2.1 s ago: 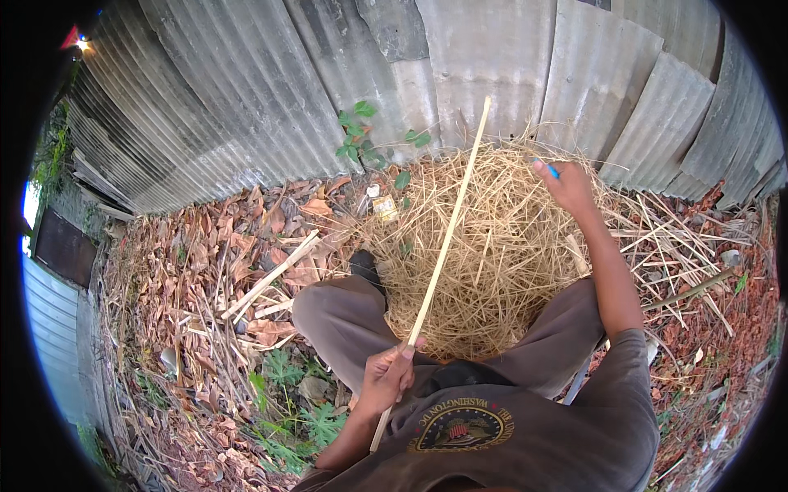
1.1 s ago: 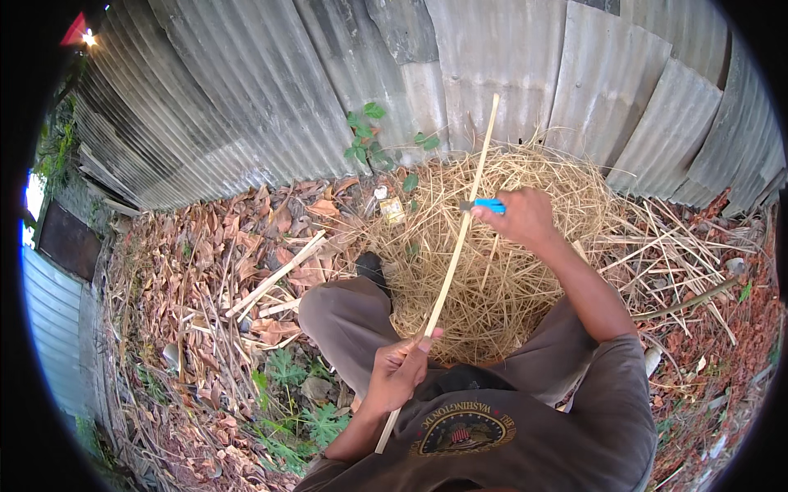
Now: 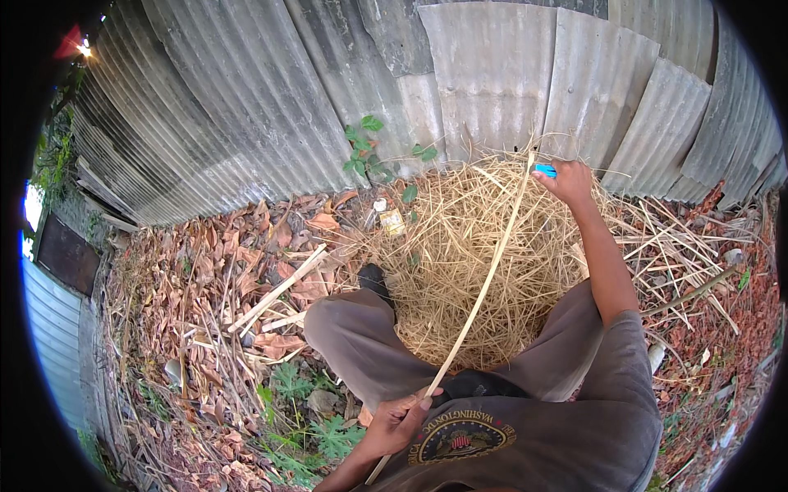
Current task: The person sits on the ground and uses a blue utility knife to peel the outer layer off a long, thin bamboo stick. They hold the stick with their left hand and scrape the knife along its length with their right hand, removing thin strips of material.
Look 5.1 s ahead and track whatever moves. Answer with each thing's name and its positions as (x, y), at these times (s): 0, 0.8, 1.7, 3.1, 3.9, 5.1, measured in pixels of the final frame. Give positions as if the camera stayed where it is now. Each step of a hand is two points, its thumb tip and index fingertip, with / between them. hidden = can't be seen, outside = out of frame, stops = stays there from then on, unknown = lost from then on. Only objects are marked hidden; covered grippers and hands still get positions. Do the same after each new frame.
long thin bamboo stick: (480, 298) (437, 297) (463, 304) (461, 256) (470, 285) (452, 252)
blue utility knife: (547, 170) (555, 178) (525, 176) (481, 254) (520, 172) (469, 260)
left hand: (427, 404)/(440, 389) (392, 401)/(405, 393) (401, 425)/(412, 417) (429, 350)/(449, 343) (426, 382)/(447, 378) (432, 329)/(444, 317)
right hand: (531, 170)/(554, 167) (536, 170)/(552, 189) (512, 184)/(538, 180) (466, 273)/(503, 248) (505, 174)/(532, 181) (453, 273)/(492, 255)

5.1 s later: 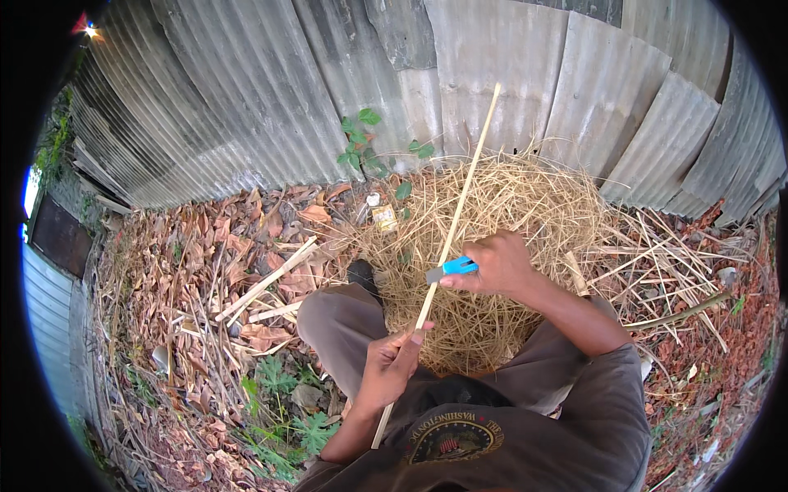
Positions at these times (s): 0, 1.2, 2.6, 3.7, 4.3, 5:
long thin bamboo stick: (443, 257) (476, 297) (444, 266) (435, 276) (435, 273) (457, 314)
blue utility knife: (461, 266) (532, 180) (461, 282) (470, 234) (470, 234) (545, 168)
left hand: (418, 335)/(432, 324) (420, 397)/(434, 383) (431, 322)/(443, 312) (421, 339)/(433, 328) (420, 330)/(432, 320) (410, 396)/(423, 385)
right hand: (444, 278)/(485, 262) (514, 176)/(536, 198) (445, 306)/(482, 277) (450, 247)/(488, 243) (453, 251)/(489, 234) (522, 176)/(549, 180)

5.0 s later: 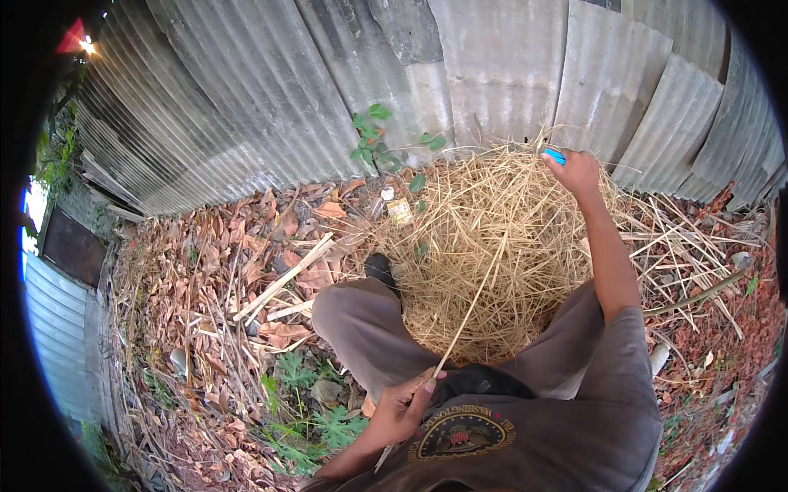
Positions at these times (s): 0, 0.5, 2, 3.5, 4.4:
long thin bamboo stick: (475, 301) (480, 304) (482, 307) (432, 307) (463, 278)
blue utility knife: (555, 156) (571, 181) (563, 184) (532, 208) (571, 145)
left hand: (431, 385)/(443, 374) (413, 399)/(423, 391) (420, 411)/(423, 392) (356, 379)/(375, 349) (418, 366)/(433, 352)
right hand: (533, 164)/(560, 168) (557, 189)/(579, 181) (551, 187)/(571, 187) (521, 220)/(550, 211) (554, 137)/(553, 159)

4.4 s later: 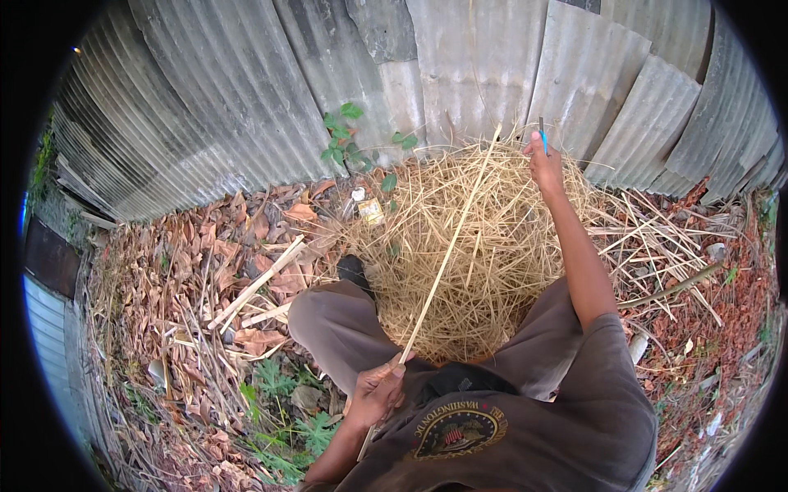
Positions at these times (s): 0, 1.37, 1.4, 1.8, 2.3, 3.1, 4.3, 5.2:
long thin bamboo stick: (438, 278) (473, 265) (469, 266) (452, 275) (434, 286) (452, 302) (441, 315) (455, 315)
blue utility knife: (544, 141) (544, 148) (543, 147) (519, 149) (493, 181) (491, 181) (484, 178) (480, 187)
left hand: (398, 369)/(412, 355) (433, 373)/(419, 347) (432, 369)/(417, 339) (471, 230)/(481, 237) (447, 221)/(457, 239) (463, 241)/(466, 265) (457, 249)/(456, 273) (465, 250)/(466, 276)
right hand: (527, 134)/(526, 156) (533, 130)/(527, 148) (530, 130)/(525, 149) (503, 134)/(497, 155) (481, 184)/(500, 187) (478, 188)/(503, 180) (470, 186)/(496, 177) (464, 176)/(479, 198)

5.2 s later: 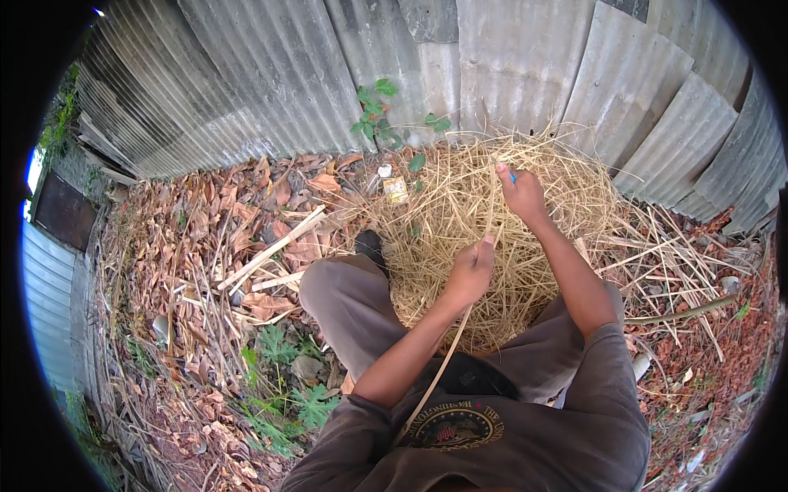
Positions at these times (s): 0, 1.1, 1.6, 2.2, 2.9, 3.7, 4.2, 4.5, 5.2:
long thin bamboo stick: (470, 304) (448, 293) (461, 293) (462, 284) (450, 249) (460, 251) (467, 245) (467, 241) (470, 256)
blue utility knife: (512, 178) (521, 171) (517, 175) (547, 146) (469, 253) (476, 253) (491, 226) (493, 217) (505, 192)
left hand: (489, 239)/(487, 266) (469, 232)/(470, 256) (481, 223)/(490, 255) (430, 333)/(439, 346) (433, 298)/(440, 322) (443, 319)/(447, 341) (441, 321)/(444, 348) (443, 313)/(444, 342) (433, 350)/(433, 375)
right hand: (497, 165)/(510, 190) (498, 184)/(535, 173) (491, 178)/(503, 197) (533, 135)/(534, 155) (452, 275)/(487, 251) (466, 260)/(501, 248) (469, 247)/(508, 233) (472, 239)/(513, 220) (484, 203)/(521, 203)

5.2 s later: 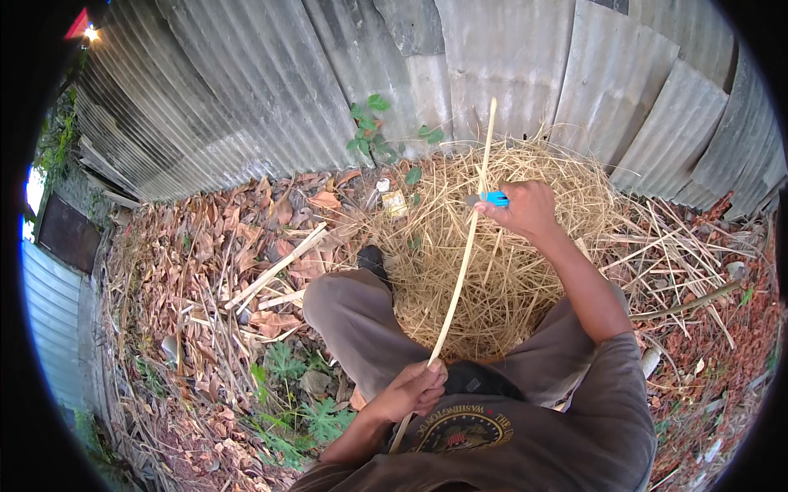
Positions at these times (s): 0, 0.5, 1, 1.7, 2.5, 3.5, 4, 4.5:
long thin bamboo stick: (464, 264) (480, 280) (467, 213) (475, 180) (512, 169) (464, 150) (463, 177) (475, 217)
blue utility knife: (495, 199) (557, 154) (499, 189) (507, 188) (534, 167) (515, 181) (477, 231) (495, 199)
left hand: (433, 359)/(434, 383) (422, 382)/(424, 405) (467, 301)/(479, 323) (443, 24)/(420, 18) (369, 237)/(381, 227) (433, 279)/(441, 301) (454, 275)/(454, 300) (454, 313)/(453, 339)
right hand: (475, 212)/(512, 208) (536, 147)/(557, 174) (471, 196)/(471, 210) (473, 193)/(475, 203) (505, 153)/(493, 159) (492, 182)/(509, 198) (459, 248)/(498, 232) (473, 211)/(509, 210)

